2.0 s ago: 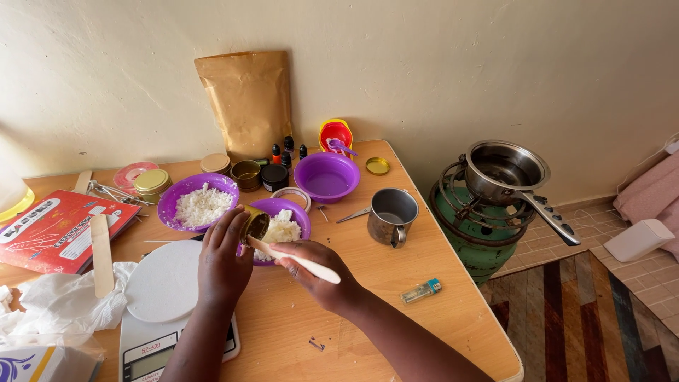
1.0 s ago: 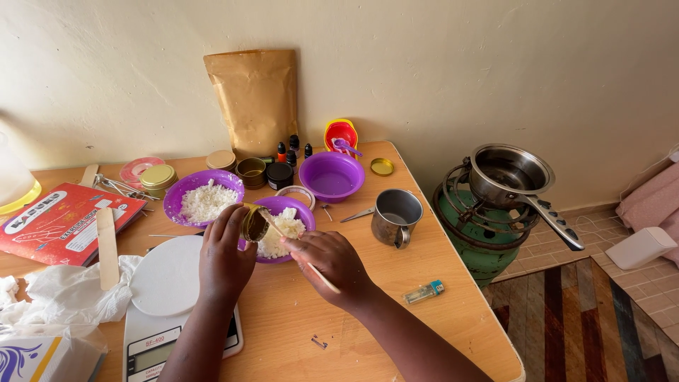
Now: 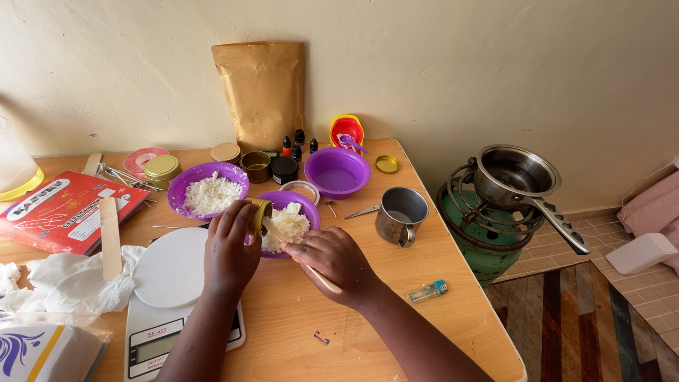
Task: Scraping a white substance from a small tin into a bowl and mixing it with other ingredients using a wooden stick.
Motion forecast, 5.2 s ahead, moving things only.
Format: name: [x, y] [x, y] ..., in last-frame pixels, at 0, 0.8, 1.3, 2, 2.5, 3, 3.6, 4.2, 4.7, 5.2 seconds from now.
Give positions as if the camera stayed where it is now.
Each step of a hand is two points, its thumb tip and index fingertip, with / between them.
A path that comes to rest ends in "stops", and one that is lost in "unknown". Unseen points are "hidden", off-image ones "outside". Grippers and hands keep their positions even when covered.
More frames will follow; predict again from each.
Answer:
flat wooden stick: [301, 255] [309, 250] [300, 251] [312, 246] [310, 244] [310, 240] [316, 234] [305, 258] [301, 263] [300, 266]
left hand: [249, 231]/[254, 205] [257, 232]/[258, 207] [261, 231]/[252, 206] [269, 236]/[254, 203] [271, 237]/[255, 206] [269, 241]/[243, 201] [239, 217]/[245, 192] [235, 208]/[255, 207] [235, 209]/[260, 209] [237, 210]/[262, 209]
right hand: [297, 259]/[282, 246] [300, 249]/[286, 236] [299, 256]/[282, 245] [297, 257]/[291, 241] [299, 246]/[294, 242] [301, 247]/[298, 241] [320, 236]/[302, 224] [300, 261]/[284, 240] [300, 265]/[278, 244] [297, 266]/[276, 247]

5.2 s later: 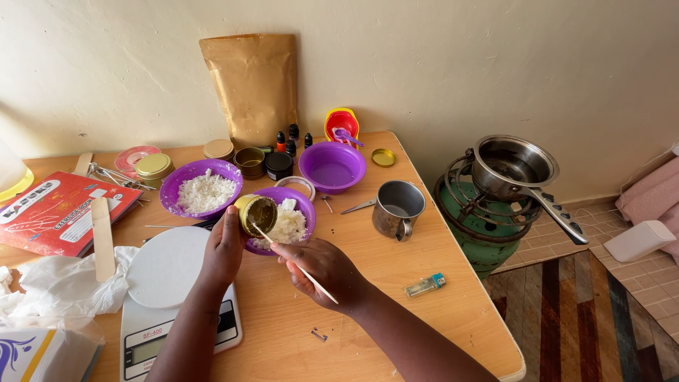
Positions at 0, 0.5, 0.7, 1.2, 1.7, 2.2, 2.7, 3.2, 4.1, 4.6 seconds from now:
small open gold tin: [256, 214] [266, 202] [273, 209] [263, 208] [255, 210] [246, 214] [248, 210] [248, 212] [248, 212] [236, 211]
flat wooden stick: [295, 263] [307, 244] [307, 243] [309, 243] [309, 238] [309, 237] [314, 233] [303, 247] [303, 249] [307, 238]
left hand: [231, 207]/[257, 206] [247, 215]/[255, 199] [259, 220]/[253, 195] [273, 228]/[254, 200] [265, 228]/[241, 203] [270, 235]/[248, 191] [267, 229]/[245, 189] [256, 218]/[257, 204] [259, 215]/[259, 210] [241, 206]/[242, 205]
right hand: [293, 263]/[271, 245] [306, 246]/[289, 226] [308, 245]/[289, 225] [308, 244]/[286, 220] [312, 239]/[293, 222] [313, 238]/[293, 223] [321, 232]/[298, 217] [306, 243]/[285, 227] [299, 248]/[279, 234] [309, 243]/[292, 225]

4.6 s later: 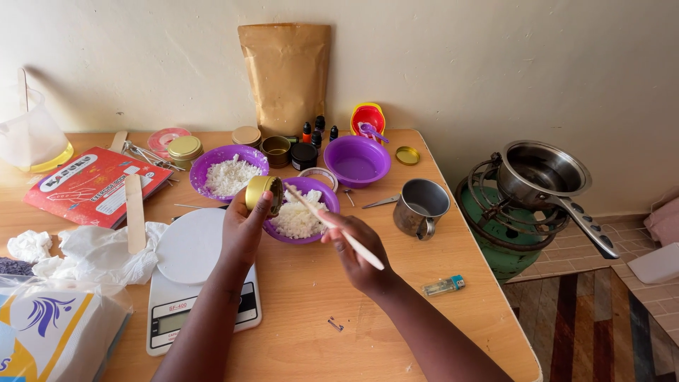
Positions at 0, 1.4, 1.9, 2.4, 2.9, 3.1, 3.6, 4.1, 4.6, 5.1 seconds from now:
small open gold tin: [264, 195] [277, 196] [283, 198] [281, 196] [275, 195] stops
flat wooden stick: [333, 226] [334, 239] [337, 237] [333, 234] [334, 238] [324, 249] [321, 245] [333, 232] [323, 250] [323, 248]
left hand: [270, 191]/[270, 190] [292, 206]/[276, 179] [297, 210]/[280, 180] [294, 206]/[276, 178] [288, 201]/[276, 176] [290, 200]/[280, 179] [292, 202]/[275, 180] [288, 198]/[275, 177] [293, 198]/[287, 195] [286, 197]/[283, 202]
right hand: [335, 231]/[319, 212] [326, 236]/[325, 246] [328, 234]/[327, 243] [326, 232]/[325, 240] [325, 237]/[325, 245] [313, 248]/[314, 253] [313, 244]/[311, 248] [327, 232]/[322, 237] [312, 250]/[314, 256] [314, 248]/[315, 255]

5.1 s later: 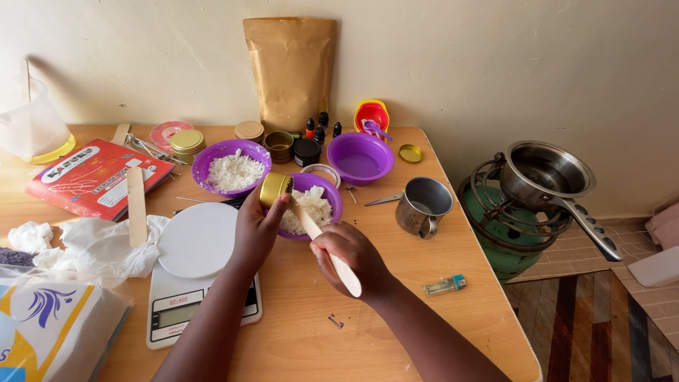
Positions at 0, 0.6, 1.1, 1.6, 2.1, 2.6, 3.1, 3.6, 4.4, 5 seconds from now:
flat wooden stick: [325, 245] [317, 258] [328, 238] [335, 226] [329, 243] [324, 247] [327, 247] [305, 254] [320, 244] [363, 218]
left hand: [288, 193]/[284, 198] [277, 187]/[276, 200] [291, 195]/[287, 204] [273, 186]/[279, 199] [285, 193]/[283, 203] [287, 195]/[286, 203] [290, 197]/[287, 201] [284, 195]/[280, 203] [289, 198]/[273, 180] [306, 211]/[270, 174]
right hand: [315, 245]/[316, 251] [309, 260]/[312, 262] [321, 240]/[318, 244] [330, 228]/[321, 222] [319, 240]/[308, 227] [314, 243]/[299, 224] [312, 241]/[298, 228] [300, 256]/[280, 242] [310, 241]/[300, 229] [359, 214]/[354, 213]

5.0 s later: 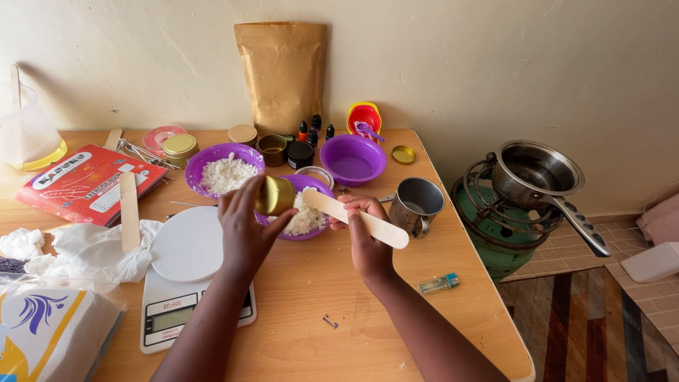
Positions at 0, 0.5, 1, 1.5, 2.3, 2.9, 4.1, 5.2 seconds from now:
small open gold tin: [274, 196] [308, 250] [331, 280] [328, 279] [324, 275] [325, 277] [327, 273] [326, 272]
flat wooden stick: [355, 218] [382, 212] [382, 215] [379, 225] [353, 264] [356, 259] [353, 262] [360, 252]
left hand: [300, 211]/[263, 175] [321, 288]/[313, 230] [332, 306]/[336, 251] [329, 309]/[328, 266] [330, 304]/[330, 264] [328, 305]/[328, 271] [331, 300]/[333, 260] [326, 300]/[331, 265]
right hand: [352, 213]/[347, 212] [382, 189]/[377, 211] [412, 186]/[389, 210] [385, 193]/[377, 221] [335, 249]/[339, 272] [336, 249]/[346, 267] [342, 244]/[347, 272] [355, 238]/[358, 261]

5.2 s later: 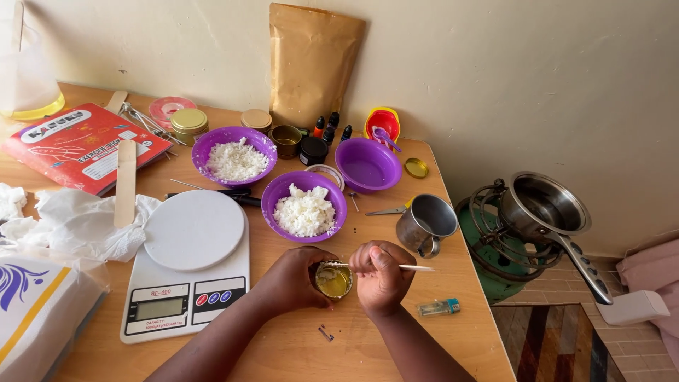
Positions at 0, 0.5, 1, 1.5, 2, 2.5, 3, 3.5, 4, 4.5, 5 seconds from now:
small open gold tin: [333, 279] [334, 280] [334, 279] [335, 279] [331, 280] [334, 280] [338, 277] [305, 222] [301, 212] [312, 203] [314, 188]
flat wooden stick: [378, 266] [379, 258] [377, 271] [374, 256] [364, 266] [374, 265] [379, 268] [360, 263] [345, 267] [369, 236] [374, 228]
left hand: [330, 309]/[338, 273] [331, 309]/[343, 266] [330, 307]/[341, 268] [330, 311]/[339, 265] [332, 308]/[334, 276] [333, 308]/[343, 272] [338, 298]/[346, 262] [305, 239]/[304, 202] [283, 228]/[300, 201] [291, 218]/[316, 193] [299, 199]/[325, 191]
right hand: [376, 252]/[374, 275] [376, 241]/[376, 265] [369, 256]/[369, 278] [368, 231]/[369, 256] [355, 250]/[359, 276] [373, 242]/[365, 271] [370, 256]/[367, 278] [354, 255]/[337, 227] [323, 267]/[309, 248] [360, 234]/[344, 221] [360, 224]/[351, 213]

